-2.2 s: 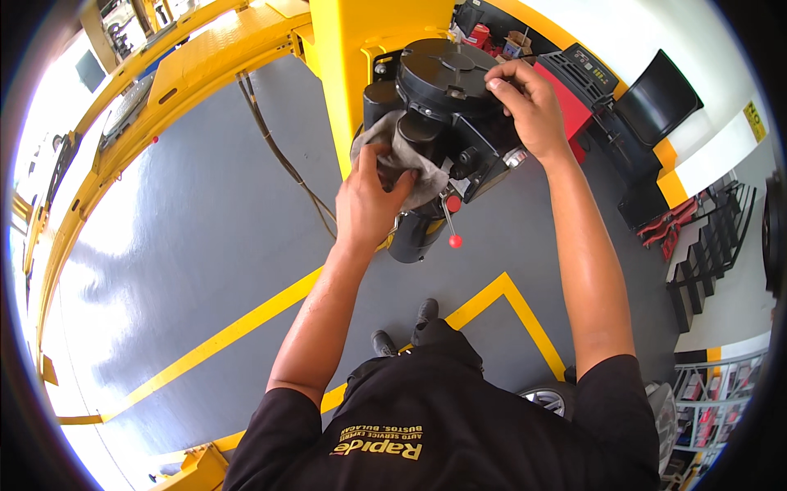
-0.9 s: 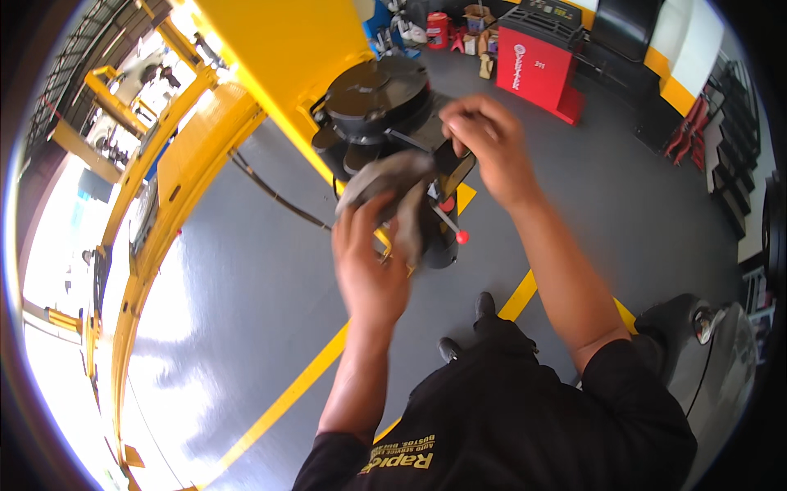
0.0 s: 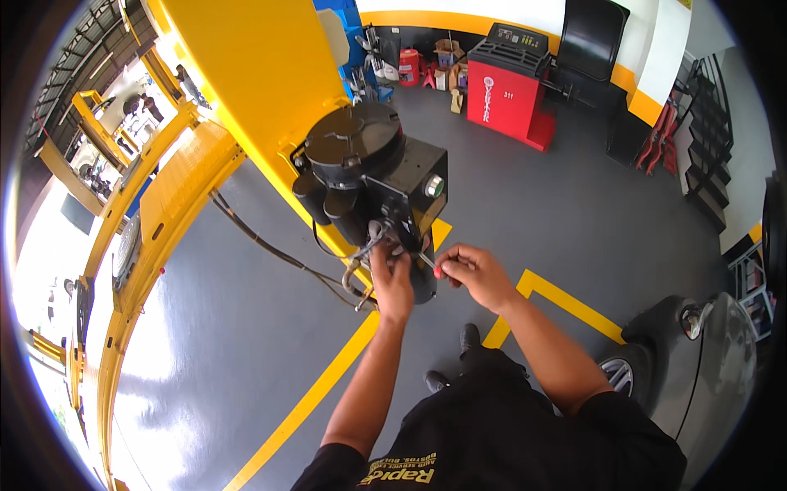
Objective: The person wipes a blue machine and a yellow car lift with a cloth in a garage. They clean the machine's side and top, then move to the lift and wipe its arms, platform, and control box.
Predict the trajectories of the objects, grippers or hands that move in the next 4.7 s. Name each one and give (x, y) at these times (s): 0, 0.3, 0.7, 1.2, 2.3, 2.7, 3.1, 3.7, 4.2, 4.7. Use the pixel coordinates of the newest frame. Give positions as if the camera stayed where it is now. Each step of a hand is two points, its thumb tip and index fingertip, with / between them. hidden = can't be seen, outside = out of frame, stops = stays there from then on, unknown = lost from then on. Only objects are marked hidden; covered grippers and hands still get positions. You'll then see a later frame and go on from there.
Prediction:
grey and black cleaning cloth: (385, 243) (397, 244) (411, 270) (370, 168) (423, 206) (373, 137) (393, 173) (409, 161) (412, 216) (404, 211)
left hand: (405, 253)/(395, 237) (423, 258)/(393, 233) (422, 286)/(416, 266) (404, 204)/(392, 187) (473, 324)/(469, 322) (466, 279)/(462, 275) (467, 272)/(464, 268) (468, 364)/(460, 354) (474, 373)/(467, 367) (443, 331)/(436, 327)
right hand: (444, 266)/(438, 268) (442, 262)/(435, 262) (455, 240)/(448, 244) (475, 198)/(465, 203) (438, 222)/(418, 205) (391, 151)/(378, 122) (397, 193)/(388, 158) (421, 155)/(409, 155) (426, 229)/(409, 218) (412, 225)/(402, 210)

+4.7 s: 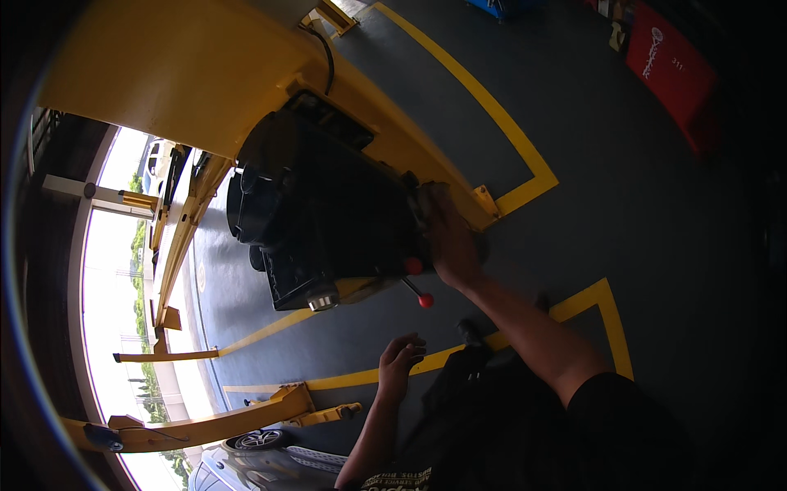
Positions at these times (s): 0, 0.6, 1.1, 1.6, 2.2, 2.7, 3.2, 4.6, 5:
grey and black cleaning cloth: (428, 204) hidden hidden (457, 296) (434, 320) (394, 262) (393, 254) (460, 259) (472, 268)
left hand: (411, 346)/(415, 334) (411, 340)/(432, 324) (407, 344)/(436, 325) (427, 338)/(451, 318) (412, 312)/(428, 300) (428, 284)/(411, 257) (400, 261)/(384, 243) (449, 251)/(462, 250) (464, 262)/(480, 253)
right hand: (429, 226)/(427, 201) (417, 266)/(414, 252) (427, 279)/(422, 273) (465, 297)/(461, 294) (457, 297)/(452, 290) (480, 299)/(479, 292) (543, 305)/(538, 303) (498, 329)/(505, 329) (505, 313)/(516, 312)

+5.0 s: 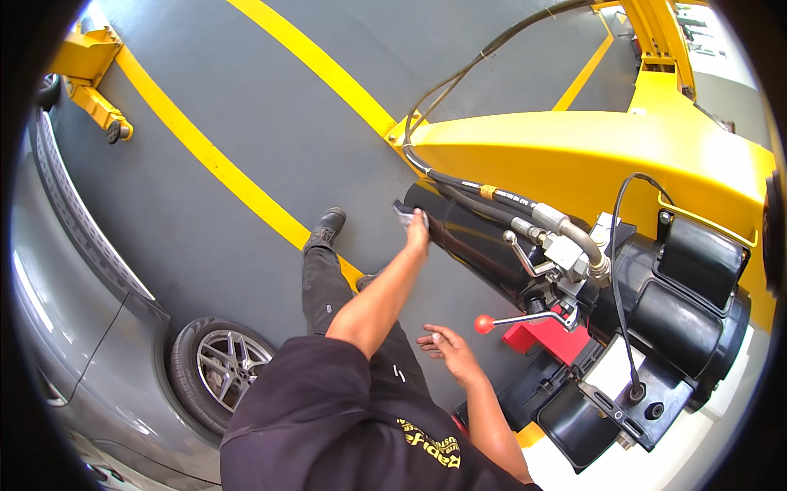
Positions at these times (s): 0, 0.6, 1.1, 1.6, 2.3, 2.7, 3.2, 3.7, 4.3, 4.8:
grey and black cleaning cloth: (407, 215) (425, 207) (431, 239) (476, 314) (424, 224) (505, 267) (456, 227) (554, 258) (486, 192) (449, 180)
left hand: (416, 209)/(423, 217) (444, 228)/(433, 210) (446, 244)/(456, 235) (464, 331)/(475, 315) (382, 328)/(378, 311) (477, 379)/(473, 361) (494, 345)/(491, 333) (540, 372)/(549, 362) (532, 353)/(540, 326) (529, 348)/(523, 330)
right hand: (433, 334)/(423, 329) (468, 339)/(459, 337) (466, 345)/(454, 343) (502, 310)/(479, 299) (443, 230)/(433, 215) (501, 291)/(496, 260) (464, 230)/(460, 216) (549, 285)/(551, 248) (495, 202)/(481, 185) (456, 183)/(440, 176)

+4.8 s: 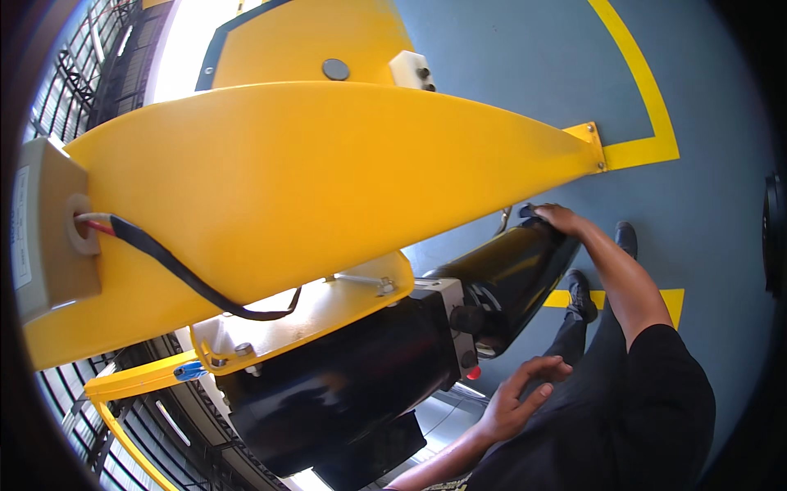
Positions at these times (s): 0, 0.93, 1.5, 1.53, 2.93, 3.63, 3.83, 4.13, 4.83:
grey and black cleaning cloth: (532, 212) (435, 323) (415, 373) (399, 380) hidden (271, 364) (325, 293) (317, 195) (245, 118)
left hand: (545, 390)/(555, 363) (537, 436)/(558, 411) (448, 427)/(459, 412) (443, 425)/(455, 411) (400, 351)/(417, 337) (345, 295)/(354, 286) (348, 276)/(359, 266) (332, 227)/(342, 219) (316, 133)/(327, 130)
right hand: (533, 213)/(529, 216) (435, 338)/(426, 299) (301, 349)/(333, 291) (282, 354)/(315, 299) (229, 358)/(228, 338) (271, 366)/(258, 348) (313, 280)/(312, 261) (307, 180)/(313, 174) (264, 18)/outside

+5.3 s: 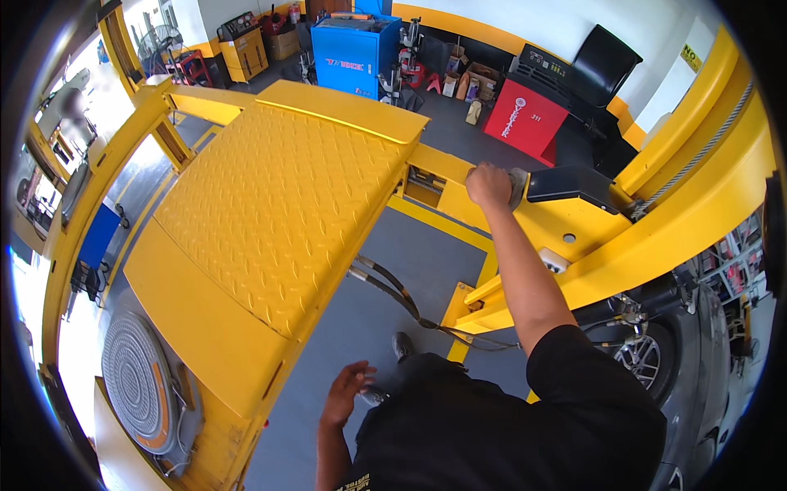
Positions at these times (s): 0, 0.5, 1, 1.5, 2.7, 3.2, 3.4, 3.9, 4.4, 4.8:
grey and black cleaning cloth: (515, 187) (453, 180) (572, 234) (563, 221) (515, 239) (530, 244) (561, 243) (568, 249) (602, 228) (602, 223)
left hand: (360, 374)/(365, 365) (368, 350)/(369, 344) (357, 379)/(358, 376) (376, 378)/(377, 370) (366, 397)/(368, 391) (357, 389)/(358, 381) (352, 397)/(353, 392) (356, 395)/(358, 386) (418, 476)/(449, 452) outside
right hand: (476, 173)/(479, 173) (422, 188)/(417, 164) (573, 239)/(587, 227) (552, 223)/(566, 213) (502, 240)/(512, 236) (512, 247)/(528, 238) (532, 246)/(552, 236) (554, 253)/(577, 250) (580, 229)/(598, 222) (588, 220)/(602, 213)

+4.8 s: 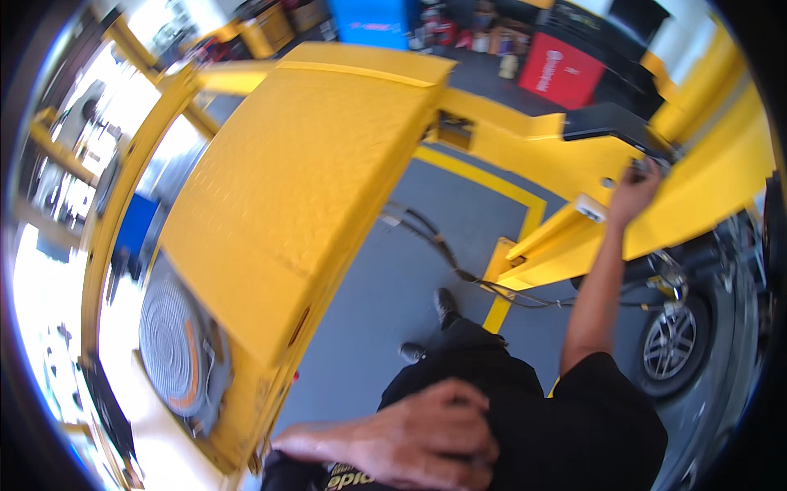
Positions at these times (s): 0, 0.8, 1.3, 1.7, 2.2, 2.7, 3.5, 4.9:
grey and black cleaning cloth: (641, 168) (441, 99) (425, 82) (390, 102) (340, 76) (287, 69) (412, 75) (381, 64)
left hand: (448, 490)/(470, 473) outside (385, 383)/(390, 360) (382, 333)/(383, 319) (391, 346)/(392, 343) (385, 361)/(383, 358) (368, 360)/(368, 352) (253, 351)/(246, 345)
right hand: (626, 164)/(640, 157) (459, 87)/(457, 77) (415, 59)/(421, 49) (400, 82)/(391, 69) (328, 83)/(334, 57) (264, 78)/(271, 63) (414, 86)/(407, 65) (368, 89)/(364, 67)

